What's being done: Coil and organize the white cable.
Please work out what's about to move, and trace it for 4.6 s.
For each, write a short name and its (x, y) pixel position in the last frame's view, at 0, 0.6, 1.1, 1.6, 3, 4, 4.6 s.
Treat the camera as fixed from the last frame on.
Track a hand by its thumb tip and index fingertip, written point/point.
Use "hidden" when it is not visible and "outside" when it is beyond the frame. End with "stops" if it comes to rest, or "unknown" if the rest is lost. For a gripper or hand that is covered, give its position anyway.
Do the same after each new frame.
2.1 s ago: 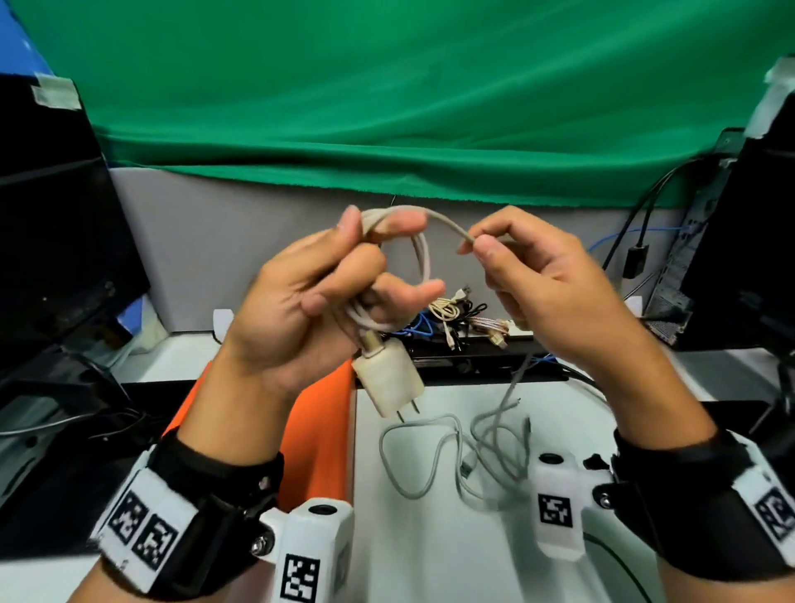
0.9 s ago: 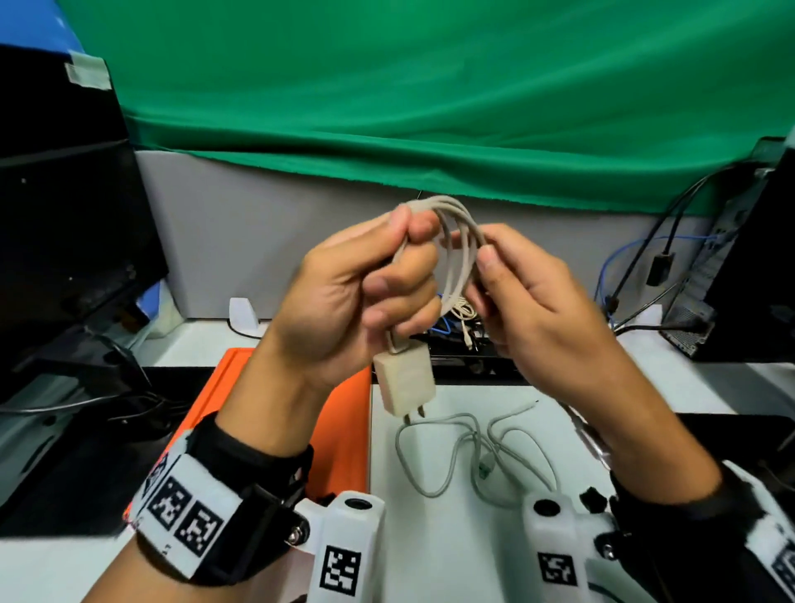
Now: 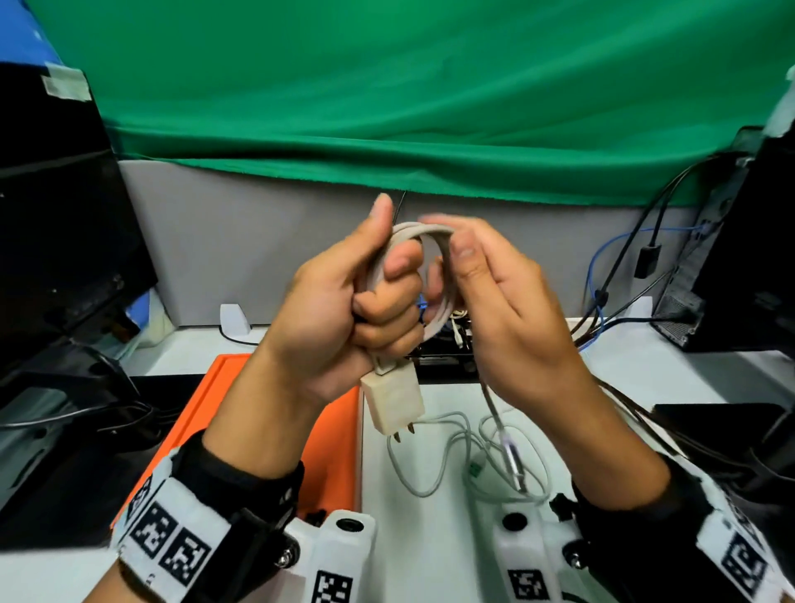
white cable with charger plug: (416, 286) (439, 281) (437, 269) (458, 276) (438, 260) (372, 228) (389, 270)
left hand: (387, 203)/(396, 272) (387, 289)/(393, 300) (424, 238)/(404, 246) (458, 292)/(440, 318) (402, 228)/(410, 251) (344, 210)/(354, 233) (386, 257)/(383, 264)
right hand: (453, 239)/(411, 238) (485, 228)/(499, 267) (471, 229)/(462, 276) (484, 228)/(480, 278) (504, 221)/(486, 252) (448, 271)/(409, 270) (438, 303)/(413, 303)

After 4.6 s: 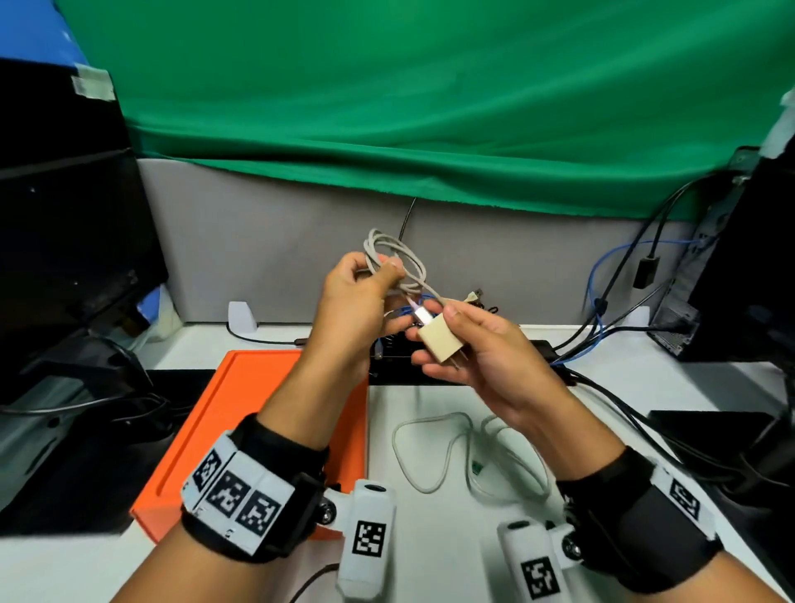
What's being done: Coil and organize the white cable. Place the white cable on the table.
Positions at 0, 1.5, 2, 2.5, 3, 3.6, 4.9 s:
white cable with charger plug: (404, 274) hidden hidden (401, 337) stops
white USB cable: (467, 455) hidden (471, 460) (469, 408) (484, 337) (436, 347) (500, 402)

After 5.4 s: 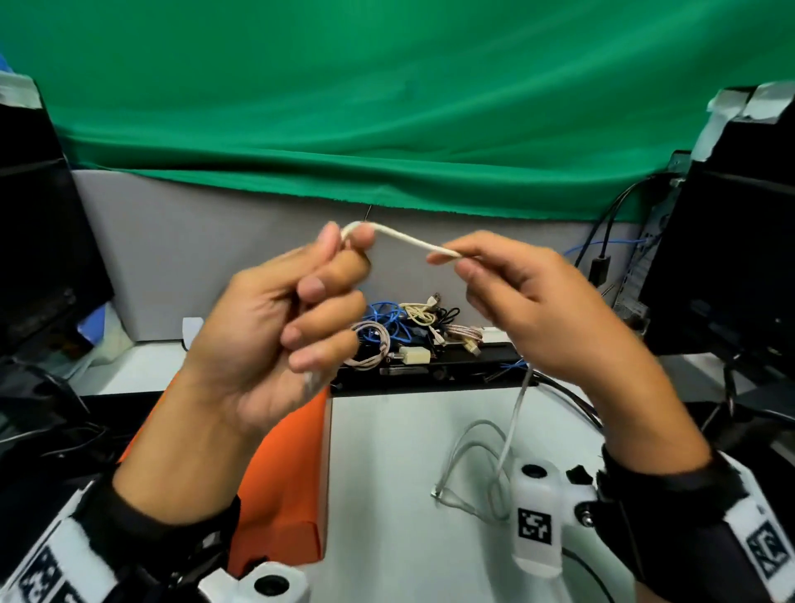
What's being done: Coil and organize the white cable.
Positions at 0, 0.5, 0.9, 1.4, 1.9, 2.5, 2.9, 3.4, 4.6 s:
white USB cable: (416, 242) (413, 349) (371, 268) (409, 321) (322, 283) (342, 251) (357, 286) (375, 320) (390, 311)
left hand: (345, 234)/(379, 236) (405, 322)/(403, 343) (325, 220)/(379, 221) (390, 309)/(394, 348) (298, 215)/(340, 203) (297, 212)/(315, 210) (372, 283)/(367, 298) (355, 247)/(351, 301) (389, 301)/(368, 290)
right hand: (450, 270)/(422, 267) (407, 360)/(415, 377) (419, 285)/(410, 301) (440, 311)/(440, 300) (343, 364)/(324, 361) (433, 270)/(415, 280) (365, 355)/(386, 372) (386, 273)/(354, 294) (397, 273)/(408, 313)

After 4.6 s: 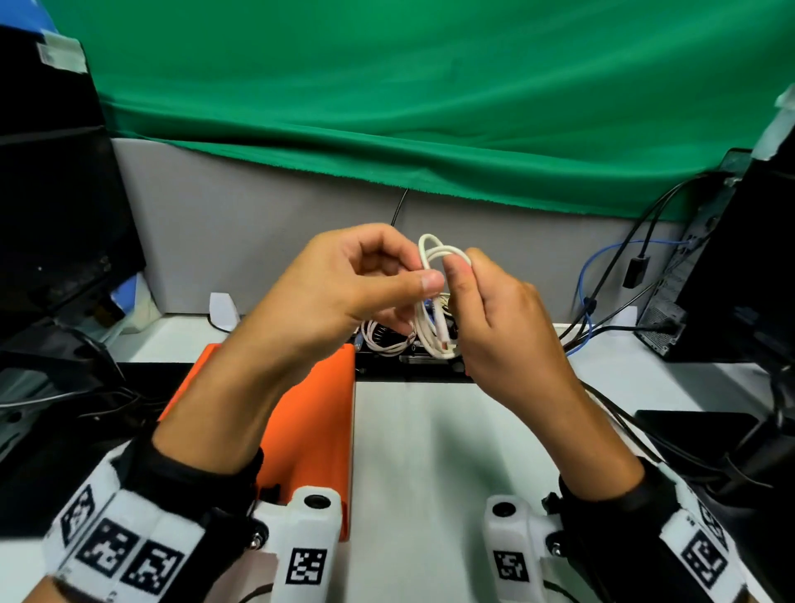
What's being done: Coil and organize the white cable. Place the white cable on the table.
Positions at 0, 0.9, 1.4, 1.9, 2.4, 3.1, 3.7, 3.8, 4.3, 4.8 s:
white USB cable: (439, 296) (425, 319) (433, 316) (444, 327) (448, 323) (420, 308) (442, 293) (434, 297) (440, 313) (448, 407)
left hand: (441, 285)/(417, 273) (410, 295)/(448, 280) (443, 302)/(451, 300) (447, 258)/(443, 294) (443, 248)/(426, 295) (420, 233)/(423, 277) (435, 239)/(412, 255) (431, 242)/(399, 267) (436, 267)/(406, 303) (352, 330)/(338, 338)
right hand: (447, 257)/(454, 300) (421, 275)/(421, 315) (438, 267)/(452, 316) (446, 261)/(462, 318) (475, 279)/(475, 290) (451, 268)/(427, 279) (460, 243)/(430, 286) (425, 292)/(398, 294) (476, 305)/(446, 294) (468, 400)/(460, 405)

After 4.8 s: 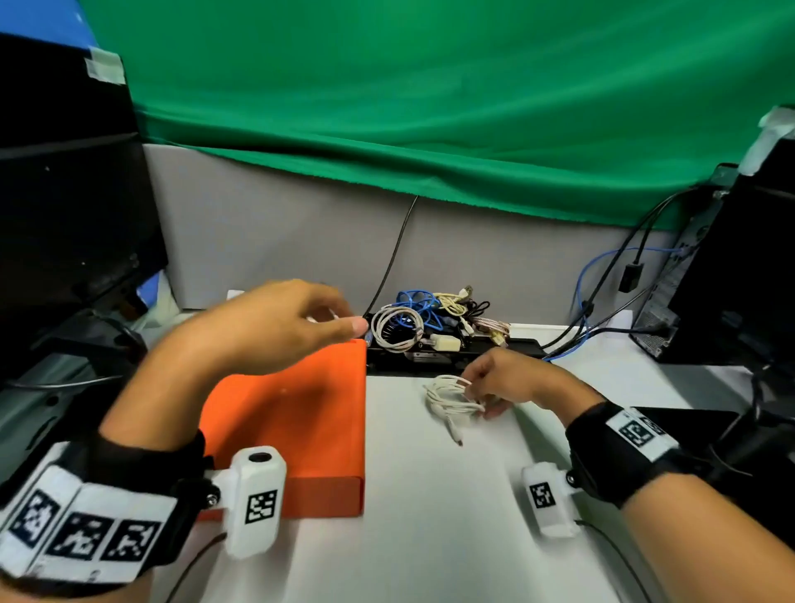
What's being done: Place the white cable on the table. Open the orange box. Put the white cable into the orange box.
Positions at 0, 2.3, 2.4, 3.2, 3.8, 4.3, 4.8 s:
white USB cable: (452, 400) (430, 412) (430, 412) (449, 392) (420, 357) (365, 402) (309, 447)
orange box with sliding drawer: (288, 416) (317, 461) (317, 462) (316, 461) (321, 457) stops
left hand: (371, 322)/(357, 331) (261, 386)/(276, 333) (260, 386)/(275, 333) (262, 385)/(276, 340) (266, 387)/(279, 341) unknown

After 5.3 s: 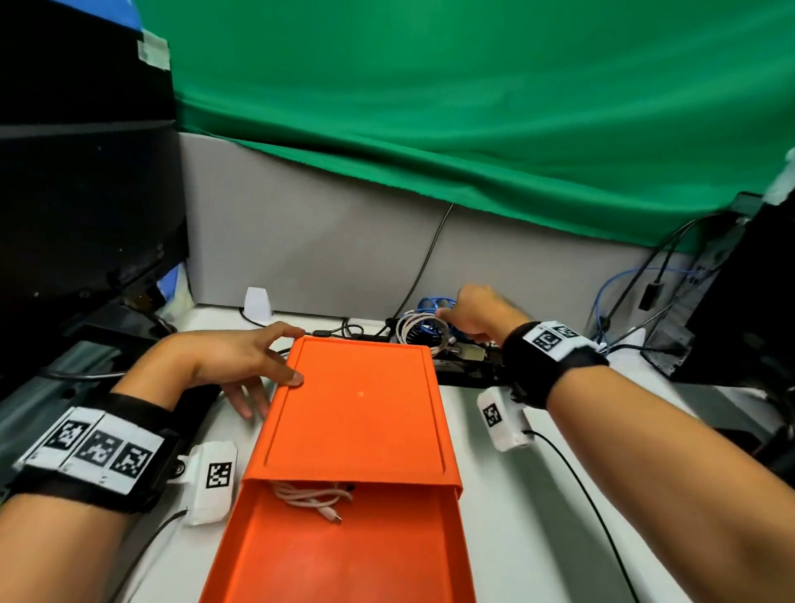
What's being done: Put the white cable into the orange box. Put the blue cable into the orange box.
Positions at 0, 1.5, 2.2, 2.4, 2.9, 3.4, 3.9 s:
white cable with charger plug: (422, 332) (345, 526) (347, 558) (351, 527) (371, 517) stops
right hand: (436, 313)/(460, 322) (362, 475)/(410, 510) outside/(351, 556) (355, 598)/(367, 497) outside/(351, 581) (455, 303)/(470, 300) (443, 319)/(428, 308)

